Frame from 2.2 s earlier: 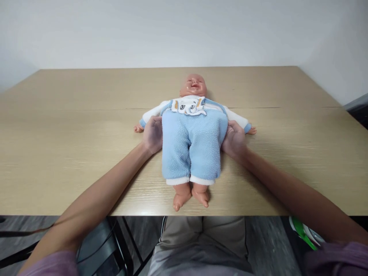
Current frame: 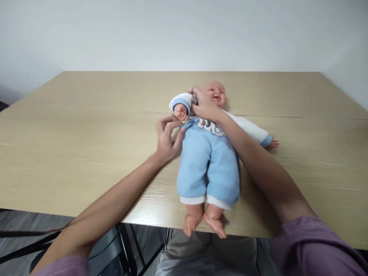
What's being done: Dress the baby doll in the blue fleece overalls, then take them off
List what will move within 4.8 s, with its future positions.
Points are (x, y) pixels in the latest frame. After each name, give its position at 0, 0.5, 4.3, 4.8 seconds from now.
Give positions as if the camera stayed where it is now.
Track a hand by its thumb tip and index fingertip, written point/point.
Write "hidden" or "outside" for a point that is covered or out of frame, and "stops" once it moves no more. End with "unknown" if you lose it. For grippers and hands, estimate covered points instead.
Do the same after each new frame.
left hand: (185, 131)/(181, 127) (172, 135)/(169, 129) unknown
right hand: (184, 108)/(187, 99) (188, 111)/(182, 102) (204, 113)/(206, 104) (207, 114)/(207, 103)

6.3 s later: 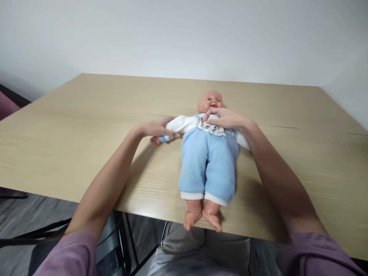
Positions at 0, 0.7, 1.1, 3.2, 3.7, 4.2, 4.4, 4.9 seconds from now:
left hand: (182, 138)/(180, 128) (178, 129)/(175, 115) (231, 130)/(228, 118) (223, 110)/(218, 114) (221, 110)/(216, 114) (221, 117)/(221, 113) (222, 117)/(222, 114) (211, 109)/(206, 107)
right hand: (208, 124)/(203, 123) (250, 149)/(255, 136) (250, 150)/(254, 140) unknown

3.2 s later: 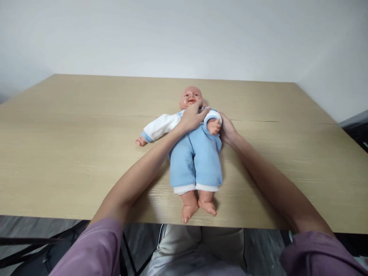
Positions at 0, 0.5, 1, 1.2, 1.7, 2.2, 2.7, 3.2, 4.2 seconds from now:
left hand: (209, 109)/(205, 113) (207, 109)/(202, 113) (207, 115)/(208, 111) (209, 115)/(208, 112) (196, 108)/(191, 107) (170, 130)/(171, 133) (173, 133)/(170, 133) (171, 126)/(166, 130) (172, 129)/(168, 134)

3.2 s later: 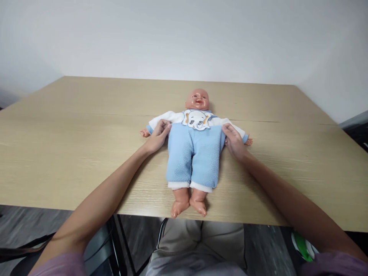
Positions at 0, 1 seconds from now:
right hand: (221, 125)/(222, 132) (233, 139)/(238, 129)

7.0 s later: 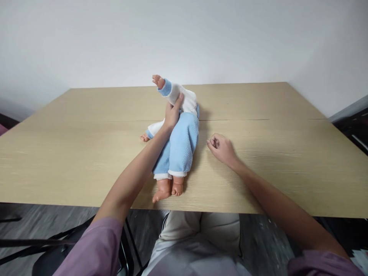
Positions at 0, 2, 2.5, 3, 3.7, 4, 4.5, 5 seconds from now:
baby doll in white top: (182, 123) (192, 135) (233, 271) outside outside outside outside outside
blue fleece overalls: (181, 142) (192, 147) outside outside outside outside outside outside
left hand: (184, 92)/(185, 94) (173, 115)/(180, 121) unknown
right hand: (209, 142)/(215, 146) (203, 137)/(213, 125) outside outside outside outside (183, 251)/(183, 243) (201, 220)/(211, 230)

